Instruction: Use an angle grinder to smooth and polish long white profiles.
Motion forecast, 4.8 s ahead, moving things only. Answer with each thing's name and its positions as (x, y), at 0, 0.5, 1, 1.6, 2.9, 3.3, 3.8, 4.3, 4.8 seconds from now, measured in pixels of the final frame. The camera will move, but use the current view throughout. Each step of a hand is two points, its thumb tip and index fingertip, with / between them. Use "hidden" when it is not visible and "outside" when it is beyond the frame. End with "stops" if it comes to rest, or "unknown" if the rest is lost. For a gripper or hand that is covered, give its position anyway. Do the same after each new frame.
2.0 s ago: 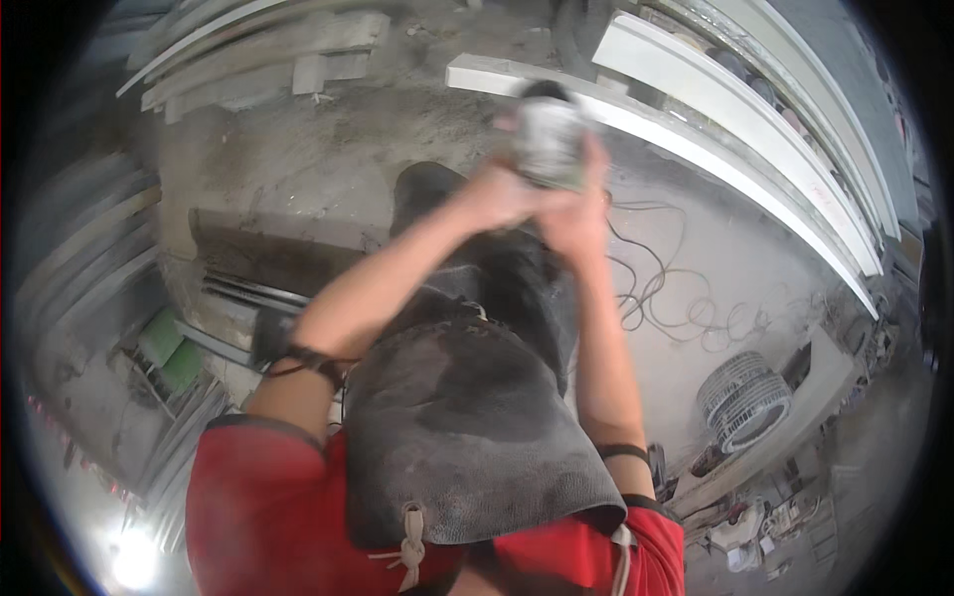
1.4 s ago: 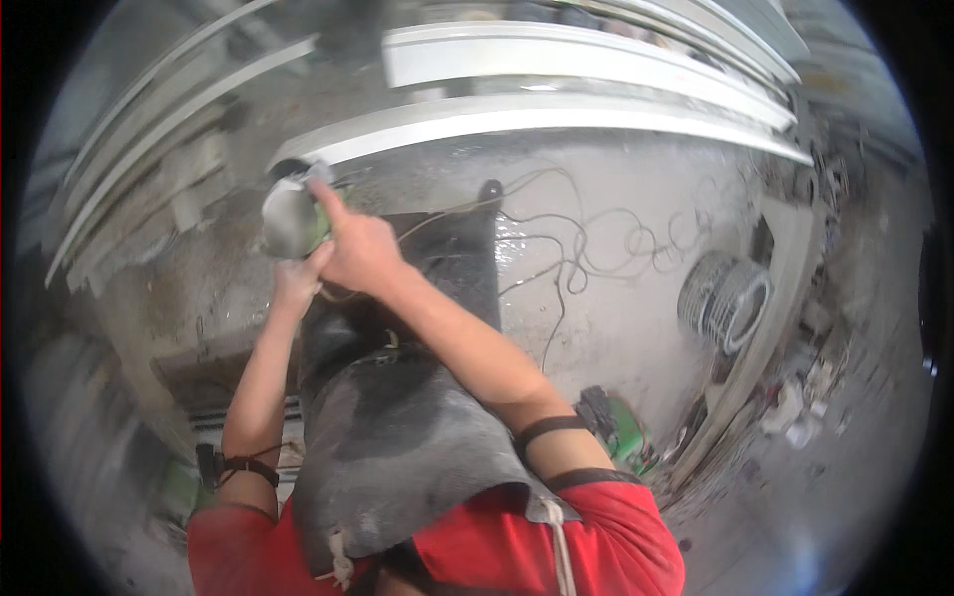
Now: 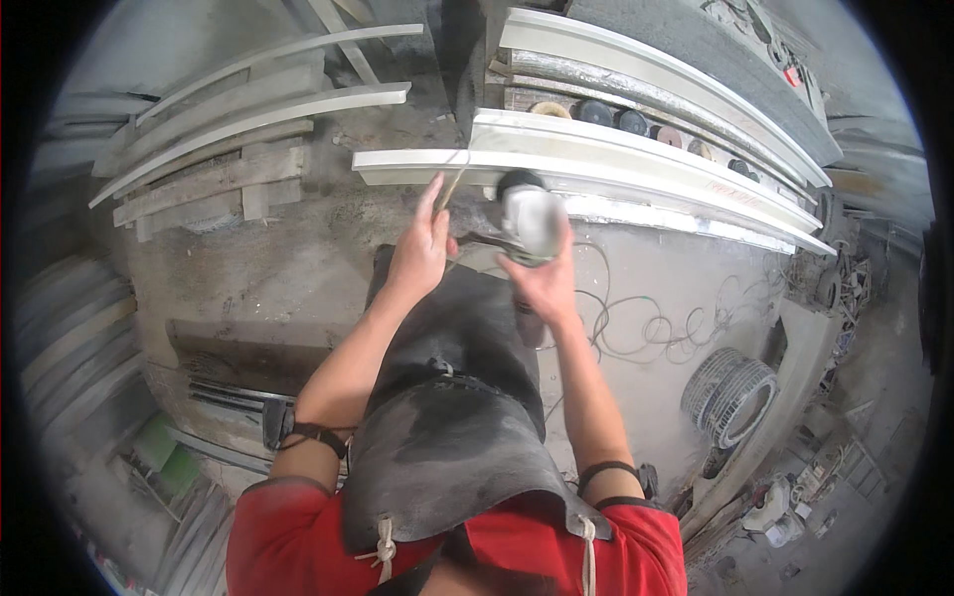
angle grinder with camouflage wrap: (529, 223) (511, 205) (642, 220) (377, 208) (668, 199) (789, 246) (792, 250) (786, 248) (832, 268)
thin yellow water hose: (446, 201) (451, 279) hidden hidden (650, 284) (764, 291) (774, 266) hidden hidden
left hand: (448, 215)/(446, 181) (482, 194)/(480, 197) (652, 254)/(618, 181) (393, 254)/(385, 229) (666, 201)/(654, 200) (798, 263)/(778, 235) (790, 272)/(783, 233) (781, 269)/(778, 238) (835, 284)/(830, 251)
right hand: (497, 258)/(555, 206) (493, 239)/(545, 177) (623, 243)/(635, 228) (386, 247)/(400, 184) (675, 226)/(673, 181) (786, 263)/(793, 242) (788, 265)/(798, 247) (784, 266)/(795, 245) (826, 273)/(829, 267)

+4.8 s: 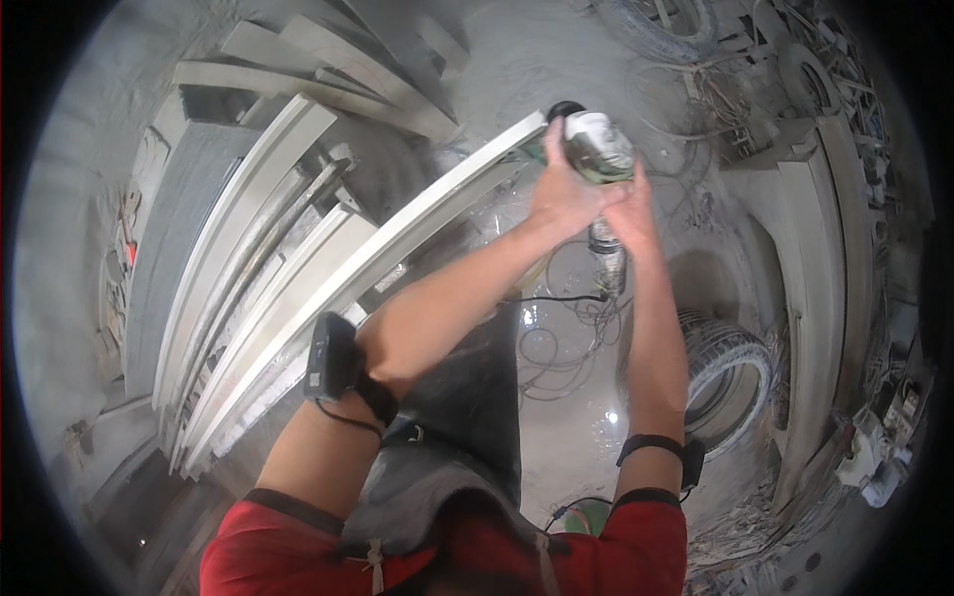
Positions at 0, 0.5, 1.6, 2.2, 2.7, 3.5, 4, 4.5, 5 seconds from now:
angle grinder with camouflage wrap: (598, 152) (398, 300) (505, 176) (522, 143) (486, 194) (273, 348) (212, 408) (190, 465) (162, 469)
thin yellow water hose: hidden hidden (386, 301) (381, 330) (334, 394) hidden hidden hidden (226, 462)
left hand: (628, 195)/(548, 127) (438, 326)/(386, 280) (527, 181)/(492, 189) (492, 202)/(489, 183) (258, 367)/(268, 378) (259, 373)/(272, 382) (229, 411)/(239, 418) (208, 446)/(214, 443) (203, 457)/(209, 451)
right hand: (580, 191)/(608, 147) (410, 338)/(417, 261) (502, 199)/(509, 138) (528, 176)/(519, 137) (510, 234)/(521, 149) (305, 389)/(260, 320) (226, 432)/(192, 391) (203, 487)/(181, 454) (158, 479)/(163, 461)

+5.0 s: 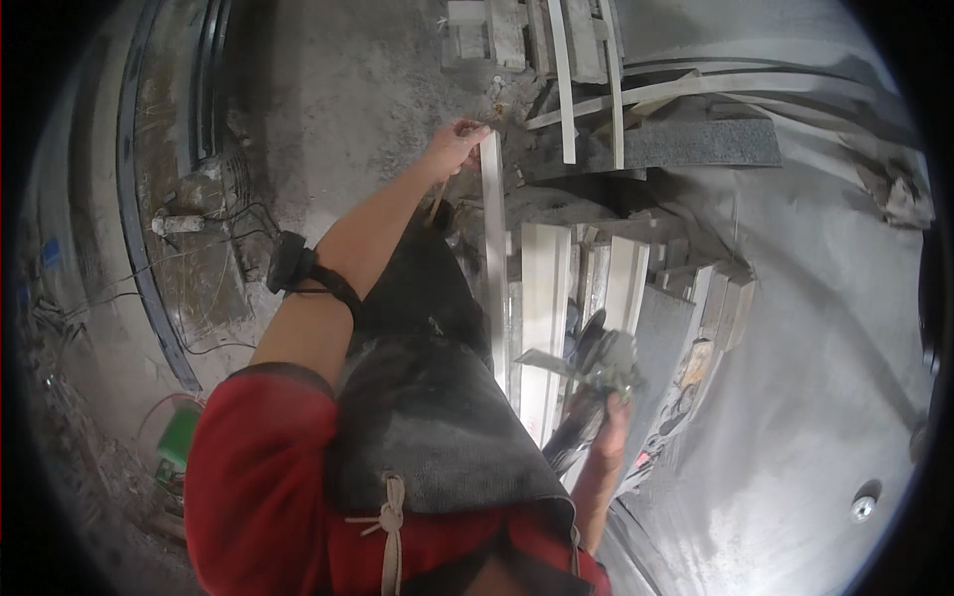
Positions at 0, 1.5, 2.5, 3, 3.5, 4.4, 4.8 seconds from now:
angle grinder with camouflage wrap: (604, 372) (524, 138) (522, 109) (526, 175) (522, 111) (514, 153) (525, 117)
thin yellow water hose: (437, 203) (369, 170) stops
left hand: (483, 130)/(473, 130) (448, 182)/(454, 180) (451, 185)/(457, 180) (447, 183)/(454, 176) (447, 182)/(454, 176) (443, 183)/(449, 176) (448, 185)/(456, 181)
right hand: (612, 393)/(602, 369) (556, 156)/(521, 111) (525, 106)/(521, 109) (574, 194)/(524, 151) (528, 110)/(524, 106) (549, 167)/(515, 133) (530, 116)/(528, 113)

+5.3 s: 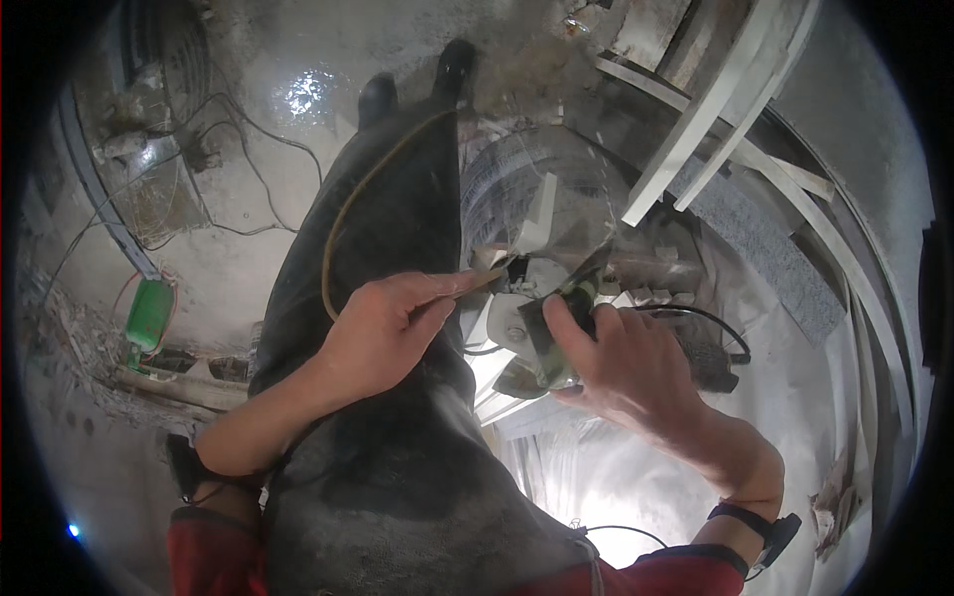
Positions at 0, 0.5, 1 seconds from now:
angle grinder with camouflage wrap: (549, 325) (614, 227) (618, 222)
right hand: (581, 396)/(566, 306) (622, 278)/(624, 201) (616, 254)/(615, 184)

